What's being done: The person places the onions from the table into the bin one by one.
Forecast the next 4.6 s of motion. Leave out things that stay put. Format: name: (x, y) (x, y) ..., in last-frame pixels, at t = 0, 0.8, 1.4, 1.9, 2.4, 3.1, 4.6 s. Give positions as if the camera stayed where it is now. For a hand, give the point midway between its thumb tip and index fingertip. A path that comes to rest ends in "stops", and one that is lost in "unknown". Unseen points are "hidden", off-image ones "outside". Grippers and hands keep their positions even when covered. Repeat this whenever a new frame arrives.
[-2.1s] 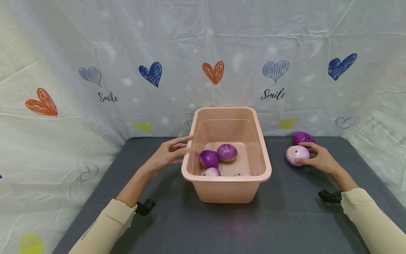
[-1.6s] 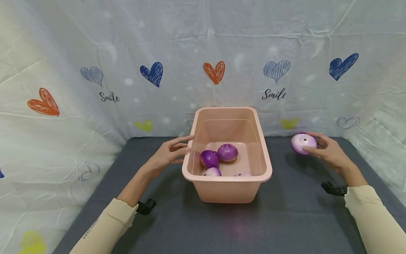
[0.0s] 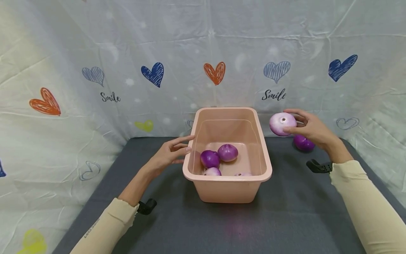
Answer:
pale purple and white onion: (283, 124) (266, 116) (251, 114) (240, 146) (243, 167) stops
right hand: (268, 121) (252, 113) (238, 112) (235, 112) (251, 114) (271, 123) (299, 138)

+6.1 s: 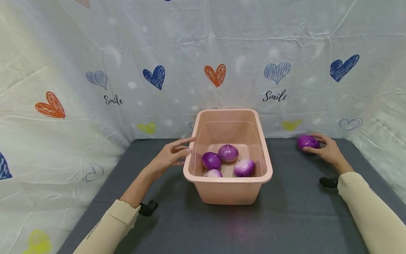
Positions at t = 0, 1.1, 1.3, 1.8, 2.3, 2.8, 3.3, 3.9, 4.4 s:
dark purple onion: (308, 144) (308, 142) (305, 141) (298, 131) (287, 121) (275, 113) (258, 115) (244, 117) (239, 143)
right hand: (292, 141) (294, 138) (291, 138) (284, 128) (274, 118) (262, 111) (246, 113) (233, 116) (235, 116)

